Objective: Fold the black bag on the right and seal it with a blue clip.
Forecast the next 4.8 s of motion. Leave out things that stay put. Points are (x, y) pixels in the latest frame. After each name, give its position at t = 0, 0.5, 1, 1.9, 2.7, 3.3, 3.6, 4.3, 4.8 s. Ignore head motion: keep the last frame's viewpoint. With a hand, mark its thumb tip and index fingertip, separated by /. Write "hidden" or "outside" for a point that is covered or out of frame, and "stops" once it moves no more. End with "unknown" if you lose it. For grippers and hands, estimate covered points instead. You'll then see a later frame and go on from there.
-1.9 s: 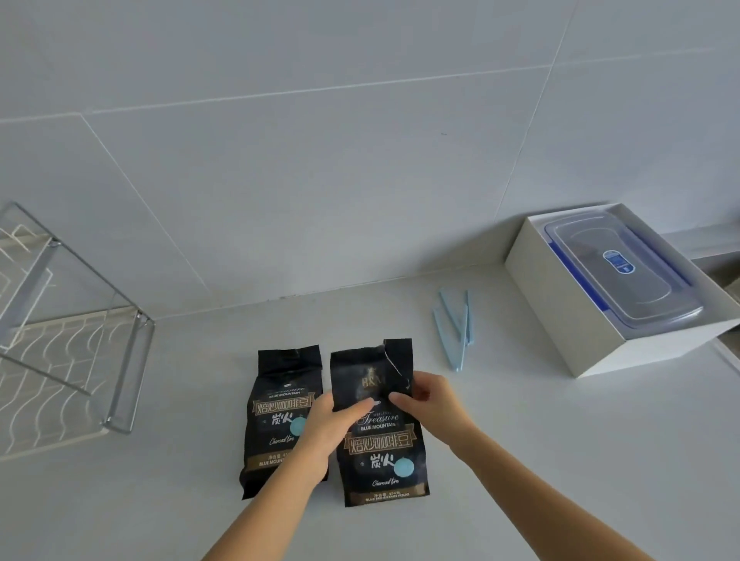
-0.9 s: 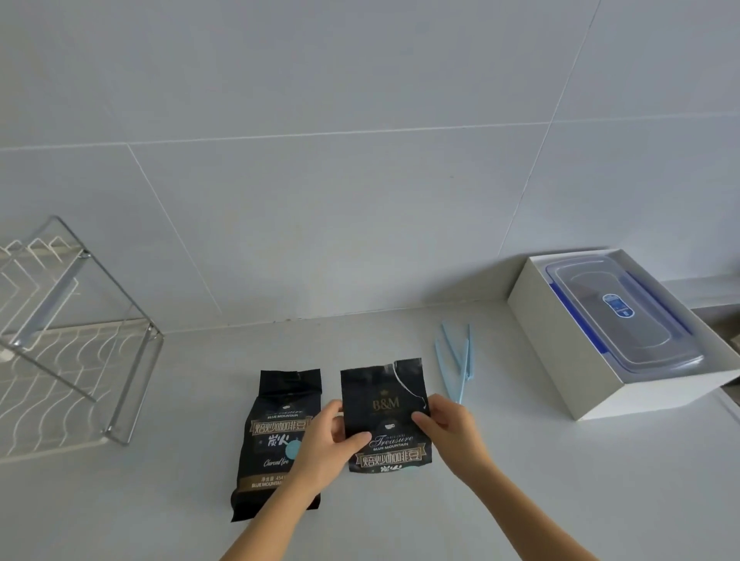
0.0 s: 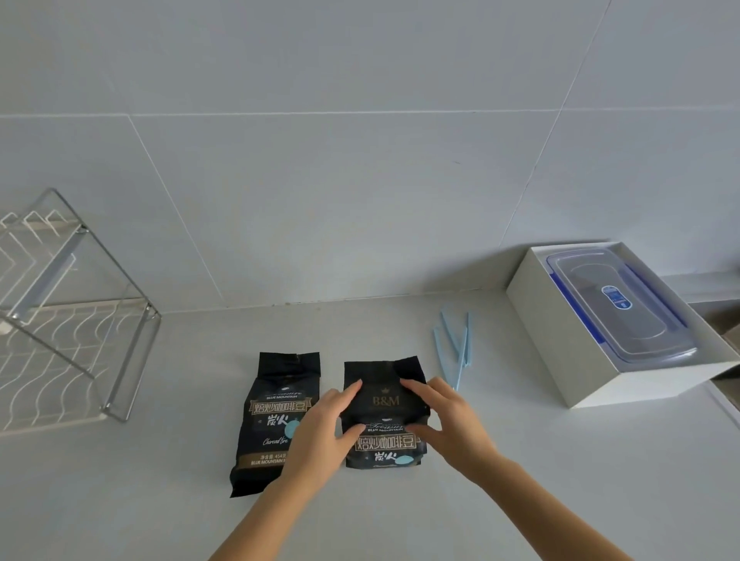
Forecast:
black coffee bag: (385, 426) (386, 443) (387, 443) (384, 426) (386, 434) (387, 437) stops
light blue sealing clip: (450, 361) (450, 361) (450, 361) (450, 361) (450, 361) (445, 362) (442, 375) (416, 404) (400, 427)
left hand: (365, 422)/(360, 374) (362, 426)/(363, 433) (360, 418)/(359, 410) (372, 413)/(374, 407) (367, 420)/(372, 412) stops
right hand: (407, 424)/(400, 380) (412, 425)/(407, 415) (410, 419)/(412, 411) (406, 399)/(404, 394) (406, 416)/(403, 413) (451, 377)/(453, 376) (463, 392)/(459, 387) (447, 427)/(441, 426) (434, 426)/(438, 425)

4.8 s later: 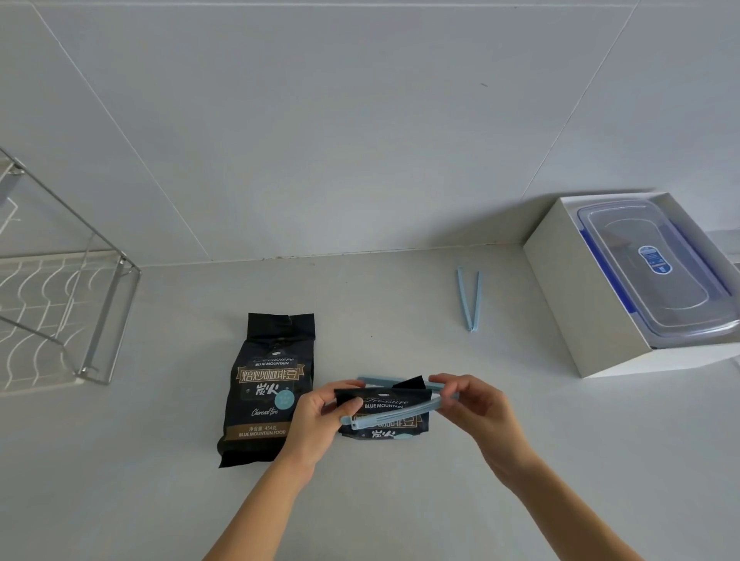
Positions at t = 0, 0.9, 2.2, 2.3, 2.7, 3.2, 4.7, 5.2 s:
black coffee bag: (384, 415) (383, 411) (371, 408) (368, 410) (369, 411) (370, 413) stops
light blue sealing clip: (399, 404) (394, 397) (368, 388) (365, 390) (367, 389) (362, 393) (363, 406) (364, 392)
left hand: (361, 402)/(366, 387) (350, 404)/(349, 371) (356, 396)/(336, 355) (358, 396)/(330, 355) (358, 396)/(336, 365) (344, 397)/(340, 391) (330, 409)/(325, 408) (355, 403)/(355, 386)
right hand: (437, 404)/(441, 403) (438, 398)/(446, 395) (363, 391)/(354, 364) (360, 391)/(356, 370) (366, 389)/(359, 379) (361, 392)/(352, 384) (342, 413)/(332, 401) (347, 395)/(342, 396)

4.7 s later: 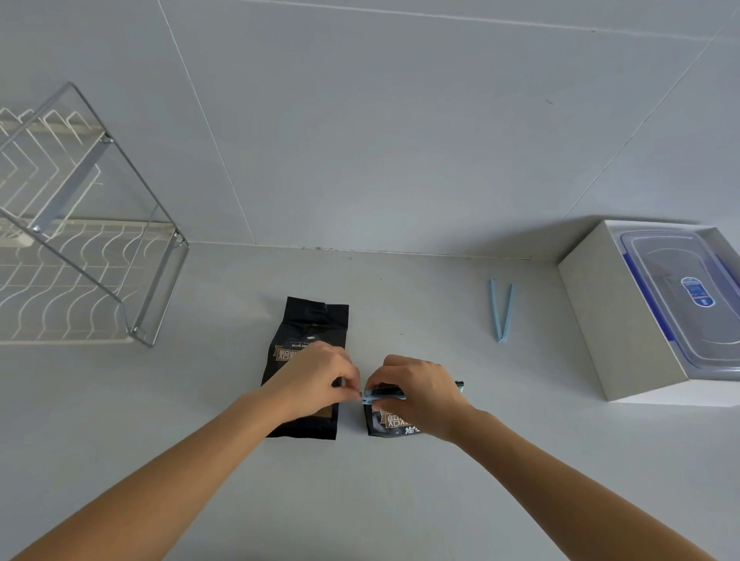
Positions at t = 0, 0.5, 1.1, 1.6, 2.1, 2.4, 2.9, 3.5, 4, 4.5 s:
black coffee bag: (401, 411) (404, 406) (402, 405) (403, 408) (403, 406) (404, 406) (408, 410) (412, 405) stops
light blue sealing clip: (395, 396) (399, 382) (395, 389) (395, 391) (397, 390) (395, 386) (401, 393) (409, 392) (423, 389) (413, 396)
left hand: (363, 395)/(358, 393) (390, 391)/(391, 375) (378, 395)/(375, 388) (384, 397)/(372, 396) (386, 398)/(369, 395) (385, 392)/(376, 386) (391, 396)/(388, 399) (386, 391)/(388, 383) (460, 382)/(454, 374) (447, 383)/(445, 386)
right hand: (375, 400)/(367, 387) (382, 383)/(377, 383) (374, 386)/(372, 387) (379, 380)/(374, 389) (378, 390)/(372, 395) (368, 380)/(372, 374) (380, 386)/(378, 389) (449, 356)/(444, 348) (457, 387)/(457, 377) (450, 388)/(453, 388)

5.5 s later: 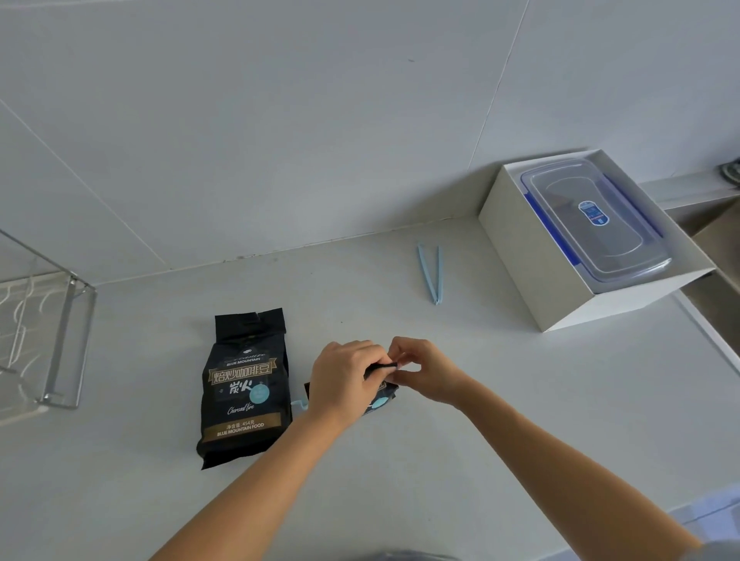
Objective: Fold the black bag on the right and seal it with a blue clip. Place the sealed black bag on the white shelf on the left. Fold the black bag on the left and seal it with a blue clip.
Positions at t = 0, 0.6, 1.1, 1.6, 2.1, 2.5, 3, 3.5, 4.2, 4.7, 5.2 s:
black coffee bag: (358, 391) (354, 390) (349, 380) (341, 362) (179, 352) outside outside outside outside stops
light blue sealing clip: (345, 391) (351, 383) (344, 369) (331, 336) (159, 321) outside outside outside outside outside outside
left hand: (390, 364)/(385, 369) (336, 375)/(324, 330) (316, 393)/(301, 365) (308, 395)/(290, 357) (97, 414)/(90, 370) outside outside outside outside outside (188, 383)/(171, 361)
right hand: (386, 373)/(390, 369) (382, 410)/(377, 350) (367, 402)/(366, 366) (354, 380)/(358, 359) (177, 375)/(196, 361) outside outside outside outside outside (228, 341)/(251, 313)

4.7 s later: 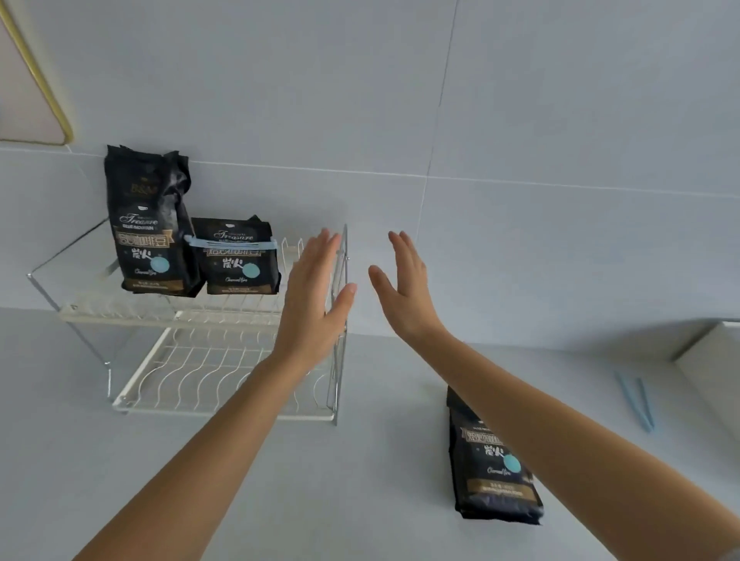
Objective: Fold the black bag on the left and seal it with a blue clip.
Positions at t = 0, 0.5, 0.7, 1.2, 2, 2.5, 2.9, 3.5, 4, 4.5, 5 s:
black coffee bag: (490, 458) (490, 458) (496, 451) (494, 452) (521, 432) (517, 437) (516, 440) (520, 445) (519, 438) (520, 436) (525, 445)
left hand: (351, 281)/(336, 234) (467, 431)/(439, 408) (477, 468)/(471, 465) (469, 418)/(468, 426) (486, 425)/(490, 419) (499, 435)/(497, 424) (498, 427)/(488, 421) (514, 444)/(499, 435) (501, 413)/(505, 418) (484, 420)/(479, 415) (516, 457)/(499, 425)
right hand: (374, 266)/(393, 233) (507, 404)/(511, 388) (521, 429)/(514, 440) (512, 414)/(510, 423) (544, 424)/(549, 431) (534, 426)/(530, 413) (535, 426)/(529, 418) (524, 441)/(522, 432) (521, 421)/(521, 427) (533, 423)/(531, 412) (538, 449)/(531, 424)

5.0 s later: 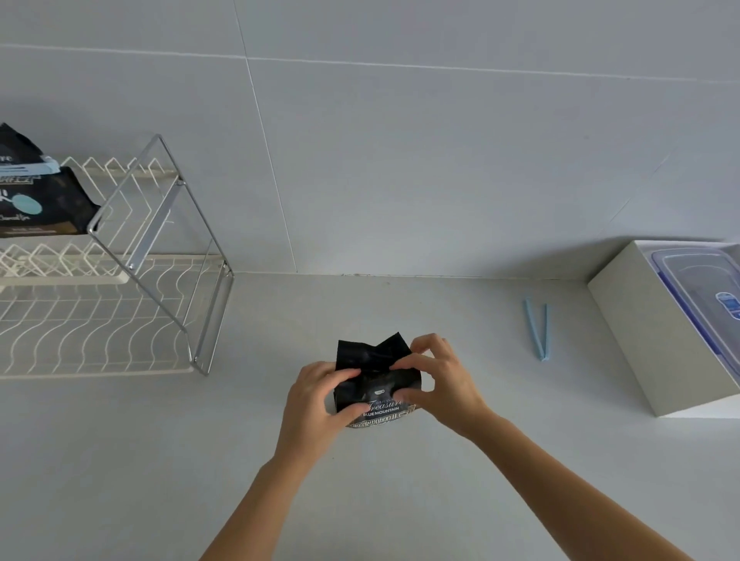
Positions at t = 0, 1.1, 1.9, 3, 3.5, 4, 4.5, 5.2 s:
black coffee bag: (377, 391) (371, 389) (389, 412) (405, 419) (401, 431) (399, 435) (401, 439) (389, 441)
light blue sealing clip: (539, 331) (539, 331) (539, 331) (516, 342) (451, 395) (423, 402) (396, 402) (388, 405)
left hand: (366, 404)/(357, 370) (349, 365)/(345, 369) (364, 362)/(369, 373) (381, 373)/(388, 384) (379, 388)/(386, 392) (378, 392)/(385, 400) (376, 402)/(386, 393) (375, 415)/(368, 403)
right hand: (395, 393)/(392, 367) (387, 363)/(387, 359) (406, 353)/(408, 367) (532, 367)/(531, 362) (473, 413)/(474, 410) (451, 414)/(459, 397) (426, 411)/(416, 388) (345, 408)/(351, 397)

